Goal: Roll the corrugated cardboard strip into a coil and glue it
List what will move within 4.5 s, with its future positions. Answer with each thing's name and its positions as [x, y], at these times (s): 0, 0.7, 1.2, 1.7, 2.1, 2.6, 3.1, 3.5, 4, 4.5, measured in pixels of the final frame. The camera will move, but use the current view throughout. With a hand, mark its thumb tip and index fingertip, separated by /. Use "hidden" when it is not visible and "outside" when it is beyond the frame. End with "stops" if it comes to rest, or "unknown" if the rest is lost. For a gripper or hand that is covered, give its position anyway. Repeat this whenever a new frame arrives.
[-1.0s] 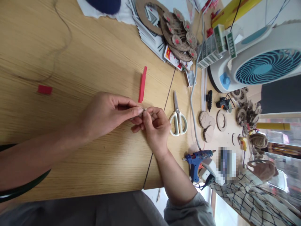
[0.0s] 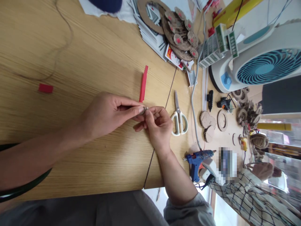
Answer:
left hand: [143, 108]/[146, 109] [143, 109]/[146, 107] [143, 109]/[147, 109] [142, 109]/[146, 109] [141, 108]/[144, 107] [141, 107]/[145, 107] [145, 109]/[151, 101] [145, 111]/[150, 107] [143, 110]/[147, 112] [142, 108]/[143, 110]
right hand: [143, 107]/[148, 114] [143, 107]/[146, 114] [147, 107]/[148, 115] [145, 107]/[147, 115] [142, 108]/[146, 115] [143, 109]/[145, 113] [149, 107]/[149, 114] [148, 109]/[149, 115] [147, 109]/[148, 113] [144, 109]/[145, 114]

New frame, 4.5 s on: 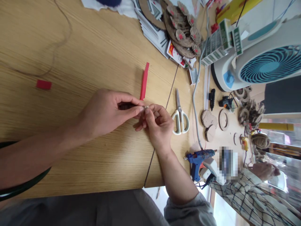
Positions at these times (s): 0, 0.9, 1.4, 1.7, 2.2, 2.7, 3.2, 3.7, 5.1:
small brown corrugated cardboard coil: [145, 109] [145, 108] [145, 108] [144, 109] [143, 107] [145, 109] [144, 110] [143, 111] [148, 121]
left hand: [143, 106]/[143, 108] [142, 105]/[145, 108] [144, 107]/[147, 106] [144, 107]/[147, 107] [142, 102]/[145, 103] [144, 104]/[148, 106] [145, 106]/[147, 108] [144, 107]/[145, 108] [144, 118]/[146, 109]
right hand: [145, 107]/[146, 112] [145, 107]/[148, 110] [144, 108]/[145, 114] [143, 107]/[145, 115] [140, 111]/[143, 110] [143, 111]/[143, 115] [143, 110]/[142, 115] [141, 113]/[142, 117] [154, 123]/[154, 124]

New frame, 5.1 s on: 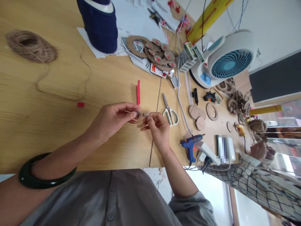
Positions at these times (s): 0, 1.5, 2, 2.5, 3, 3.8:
small brown corrugated cardboard coil: [142, 116] [138, 151] [135, 152] [136, 150] [132, 148] [129, 149]
blue hot glue gun: [190, 144] [190, 144] [195, 145] [225, 156] [176, 158] [160, 172]
left hand: [140, 113]/[141, 108] [142, 151]/[142, 142] [138, 150]/[141, 144] [137, 152]/[136, 146] [134, 147]/[132, 143] [131, 149]/[131, 143]
right hand: [146, 115]/[147, 118] [186, 150]/[193, 144] [189, 148]/[195, 145] [220, 156]/[212, 149] [173, 167]/[164, 166] [155, 182]/[153, 181]

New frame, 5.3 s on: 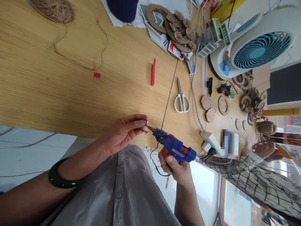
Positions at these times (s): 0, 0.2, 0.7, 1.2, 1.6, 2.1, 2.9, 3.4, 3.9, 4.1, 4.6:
small brown corrugated cardboard coil: [146, 124] [146, 123] [145, 121] [146, 118] [147, 117] [146, 122] [146, 125] [148, 129] stops
blue hot glue gun: [175, 147] [175, 148] [203, 144] [202, 133] [199, 134] stops
left hand: [149, 123]/[146, 118] [148, 123]/[146, 118] [148, 122]/[144, 117] [146, 116]/[145, 114] [147, 116]/[145, 113] [147, 121]/[146, 117] [149, 123]/[146, 121] [148, 125]/[147, 126] [150, 127]/[149, 125] stops
right hand: [165, 156]/[165, 164] [166, 156]/[165, 164] [189, 141]/[192, 144] [196, 139]/[203, 139] [204, 145]/[202, 143] [149, 132]/[148, 130] [156, 128]/[154, 127] [153, 128]/[153, 125] [151, 130]/[155, 125] stops

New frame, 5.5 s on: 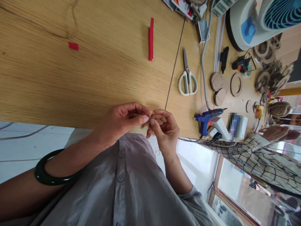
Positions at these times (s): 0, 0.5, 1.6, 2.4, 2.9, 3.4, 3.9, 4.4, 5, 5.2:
small brown corrugated cardboard coil: [150, 119] [150, 119] [149, 118] [151, 115] [163, 81] [166, 51] [163, 54] [160, 55] [158, 62] [158, 63]
left hand: [151, 117]/[150, 114] [151, 117]/[150, 114] [149, 115]/[149, 111] [154, 108]/[152, 107] [162, 70]/[165, 78] [167, 55]/[171, 51] [158, 44]/[164, 50] [162, 47]/[162, 54] [160, 54]/[159, 63] [159, 55]/[159, 60]
right hand: [150, 118]/[155, 112] [151, 120]/[154, 113] [159, 118]/[158, 112] [154, 117]/[153, 116] [170, 79]/[166, 85] [173, 43]/[168, 53] [169, 49]/[166, 59] [164, 53]/[161, 61] [161, 52]/[160, 66] [160, 51]/[160, 67]

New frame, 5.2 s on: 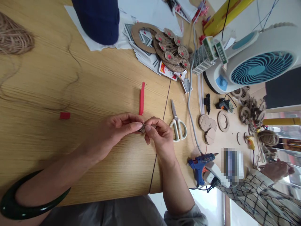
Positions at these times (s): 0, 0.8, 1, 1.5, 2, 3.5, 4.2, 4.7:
small brown corrugated cardboard coil: [143, 128] [141, 127] [142, 127] [138, 123] [141, 122] [152, 118] [145, 123] [142, 127]
left hand: [144, 122]/[145, 123] [142, 125]/[143, 122] [143, 127]/[143, 123] [141, 123]/[141, 119] [135, 112]/[139, 107] [113, 90]/[128, 100] [139, 116]/[144, 114] [142, 125]/[141, 125]
right hand: [144, 124]/[146, 128] [138, 124]/[144, 128] [138, 124]/[143, 128] [137, 127]/[142, 126] [144, 123]/[145, 125] [156, 118]/[155, 120] [151, 121]/[149, 122] [145, 125]/[145, 127]

